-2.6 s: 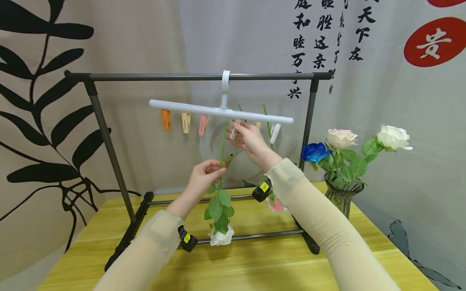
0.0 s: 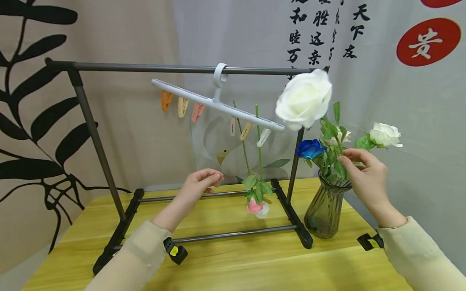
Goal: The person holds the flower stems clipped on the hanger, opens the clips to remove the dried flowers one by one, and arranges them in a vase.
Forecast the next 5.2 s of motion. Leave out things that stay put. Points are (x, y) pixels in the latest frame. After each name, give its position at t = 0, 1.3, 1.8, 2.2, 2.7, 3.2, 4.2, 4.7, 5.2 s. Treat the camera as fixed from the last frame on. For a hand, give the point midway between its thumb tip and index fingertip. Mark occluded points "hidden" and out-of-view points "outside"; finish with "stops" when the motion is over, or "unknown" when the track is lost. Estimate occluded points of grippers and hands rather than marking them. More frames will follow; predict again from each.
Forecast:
white rose with thick foliage: (315, 113) (342, 144) (343, 148) (343, 148) (346, 145) (340, 146) (354, 143) stops
left hand: (218, 176) (225, 186) (225, 188) (225, 188) (226, 189) (227, 190) (228, 192) (226, 192) (227, 183)
right hand: (336, 155) (346, 177) (347, 170) (339, 168) (344, 170) (337, 168) (343, 165) (342, 169) (318, 158)

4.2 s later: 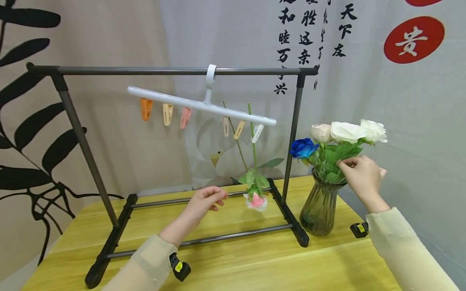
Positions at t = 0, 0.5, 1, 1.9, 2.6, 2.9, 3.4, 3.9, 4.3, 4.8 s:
pink rose: (250, 178) (250, 178) (250, 178) (250, 178) (250, 173) (252, 174) (252, 181) (253, 214) (242, 226) (225, 232)
left hand: (222, 194) (221, 194) (221, 185) (233, 156) (237, 151) (241, 155) (245, 165) (244, 189) (237, 202) (227, 207)
right hand: (336, 163) (335, 167) (310, 156) (236, 129) (235, 119) (234, 121) (232, 123) (234, 122) (236, 120) (241, 139)

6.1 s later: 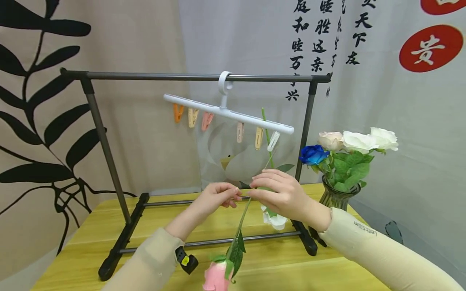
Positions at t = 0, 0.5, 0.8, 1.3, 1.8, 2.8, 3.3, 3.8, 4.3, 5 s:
pink rose: (232, 251) (288, 167) (376, 117) (424, 108) (420, 118) (394, 154) (387, 158) (390, 161) (376, 163) (380, 170)
white rose with long bright green stem: (274, 213) (274, 213) (274, 213) (274, 213) (278, 177) (276, 170) (273, 170) (270, 168) stops
left hand: (237, 192) (249, 166) (255, 155) (261, 149) (263, 145) (260, 150) (260, 154) (261, 157) stops
right hand: (246, 194) (294, 165) (330, 158) (354, 152) (359, 159) (348, 185) (359, 182) (359, 179) (353, 181) (378, 168)

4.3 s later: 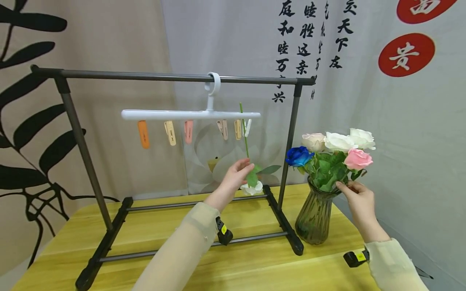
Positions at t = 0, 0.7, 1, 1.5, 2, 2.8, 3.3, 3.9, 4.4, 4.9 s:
white rose with long bright green stem: (250, 171) (250, 168) (253, 169) (253, 169) (250, 168) (252, 166) (268, 180) (272, 188) (266, 201) (253, 234)
white clip: (248, 128) (248, 128) (248, 128) (248, 128) (248, 128) (248, 128) (258, 136) (261, 140) (262, 138) (261, 134)
left hand: (248, 161) (246, 161) (243, 158) (241, 154) (237, 153) (239, 137) (251, 139) (255, 150) (258, 172) (251, 198)
right hand: (336, 181) (359, 168) (316, 157) (254, 133) (245, 125) (249, 128) (253, 125) (254, 130) (257, 127) (256, 125)

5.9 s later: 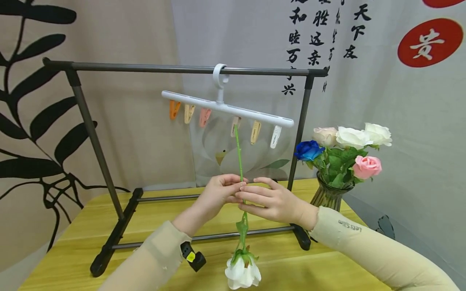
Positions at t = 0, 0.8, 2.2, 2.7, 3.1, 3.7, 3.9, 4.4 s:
white rose with long bright green stem: (243, 229) (235, 242) (295, 160) (336, 133) (357, 126) (398, 113) (408, 111) (371, 121)
left hand: (242, 184) (239, 189) (305, 198) (321, 199) (324, 198) (322, 200) (321, 200) (317, 199)
right hand: (239, 204) (233, 211) (303, 165) (322, 154) (328, 157) (351, 152) (358, 150) (345, 157)

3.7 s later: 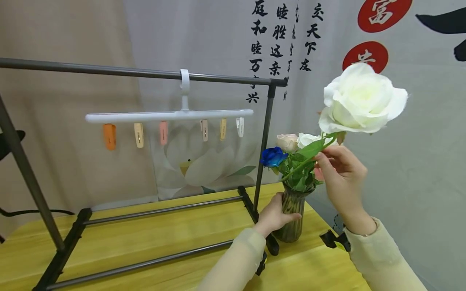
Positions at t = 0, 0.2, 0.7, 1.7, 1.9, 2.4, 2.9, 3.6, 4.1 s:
white rose with long bright green stem: (349, 117) (358, 115) (328, 125) (305, 161) (305, 167) (302, 177) (299, 176) (292, 167) (286, 167)
right hand: (312, 154) (319, 152) (307, 160) (296, 189) (295, 192) (302, 195) (301, 181) (290, 173) (285, 175)

